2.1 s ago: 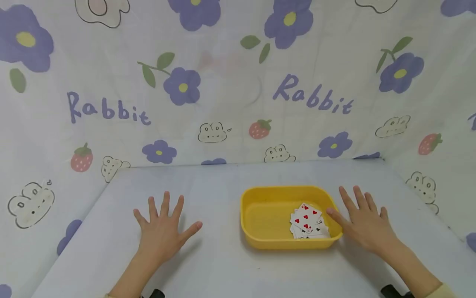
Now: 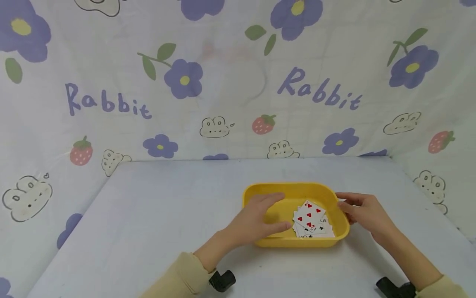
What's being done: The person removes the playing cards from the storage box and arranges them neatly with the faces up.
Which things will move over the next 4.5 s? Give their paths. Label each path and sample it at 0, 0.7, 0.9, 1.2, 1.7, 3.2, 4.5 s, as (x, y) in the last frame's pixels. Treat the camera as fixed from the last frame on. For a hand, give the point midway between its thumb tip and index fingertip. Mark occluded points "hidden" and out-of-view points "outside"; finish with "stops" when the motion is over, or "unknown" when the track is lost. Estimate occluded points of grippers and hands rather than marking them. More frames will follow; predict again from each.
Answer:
five of hearts playing card: (309, 215) (309, 215) (308, 215) (308, 217) (308, 217) (307, 220) (293, 207)
left hand: (287, 204) (306, 209) (306, 211) (303, 212) (302, 210) (302, 214) (287, 201)

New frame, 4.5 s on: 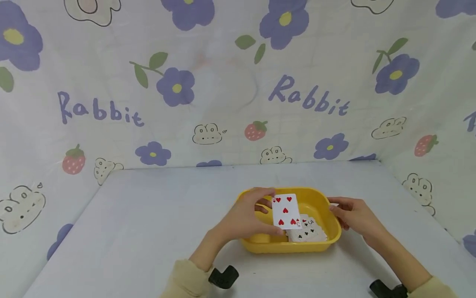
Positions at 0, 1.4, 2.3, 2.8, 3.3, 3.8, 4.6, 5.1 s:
five of hearts playing card: (286, 211) (218, 230) stops
left hand: (280, 206) (221, 223) (220, 221) (220, 222) (220, 222) (220, 215) (284, 209) (296, 219)

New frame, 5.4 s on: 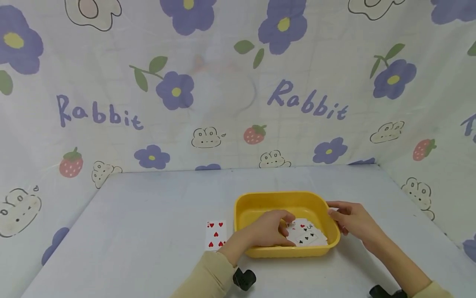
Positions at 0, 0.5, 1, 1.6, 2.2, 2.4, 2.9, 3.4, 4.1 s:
three of spades playing card: (306, 235) (300, 232) (301, 232) (301, 231) (298, 226) (298, 226) (298, 226) (299, 227) (294, 212)
left hand: (294, 225) (292, 222) (294, 223) (294, 220) (293, 217) (293, 216) (293, 216) (293, 219) (286, 208)

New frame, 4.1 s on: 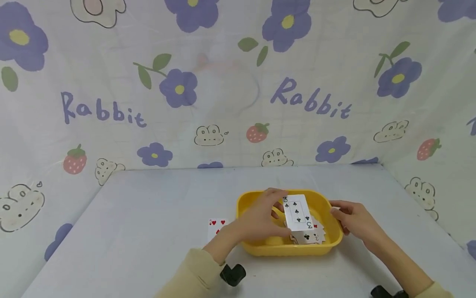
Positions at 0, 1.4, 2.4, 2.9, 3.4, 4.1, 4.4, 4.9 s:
three of spades playing card: (297, 211) (194, 230) stops
left hand: (289, 207) (197, 223) (196, 225) (196, 213) (199, 203) (222, 208) (250, 210) (288, 214)

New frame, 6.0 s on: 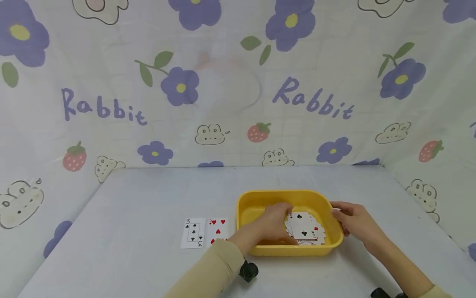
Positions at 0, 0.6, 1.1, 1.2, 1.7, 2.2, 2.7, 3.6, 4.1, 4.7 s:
two of clubs playing card: (302, 225) (302, 227) (303, 227) (303, 226) (304, 222) (302, 218) (302, 219) (247, 220) (184, 219) (170, 230)
left hand: (295, 218) (296, 219) (296, 219) (296, 219) (297, 214) (296, 211) (296, 212) (241, 213) (186, 213) (175, 221)

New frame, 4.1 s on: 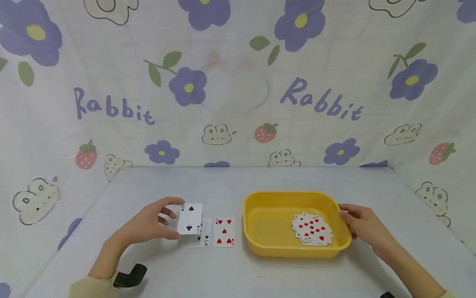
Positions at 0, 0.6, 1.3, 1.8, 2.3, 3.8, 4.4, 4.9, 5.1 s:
two of clubs playing card: (190, 219) (177, 229) (176, 231) stops
left hand: (192, 212) (181, 220) (181, 221) (181, 223) (181, 221) (183, 219) (186, 205) (201, 206) (217, 209)

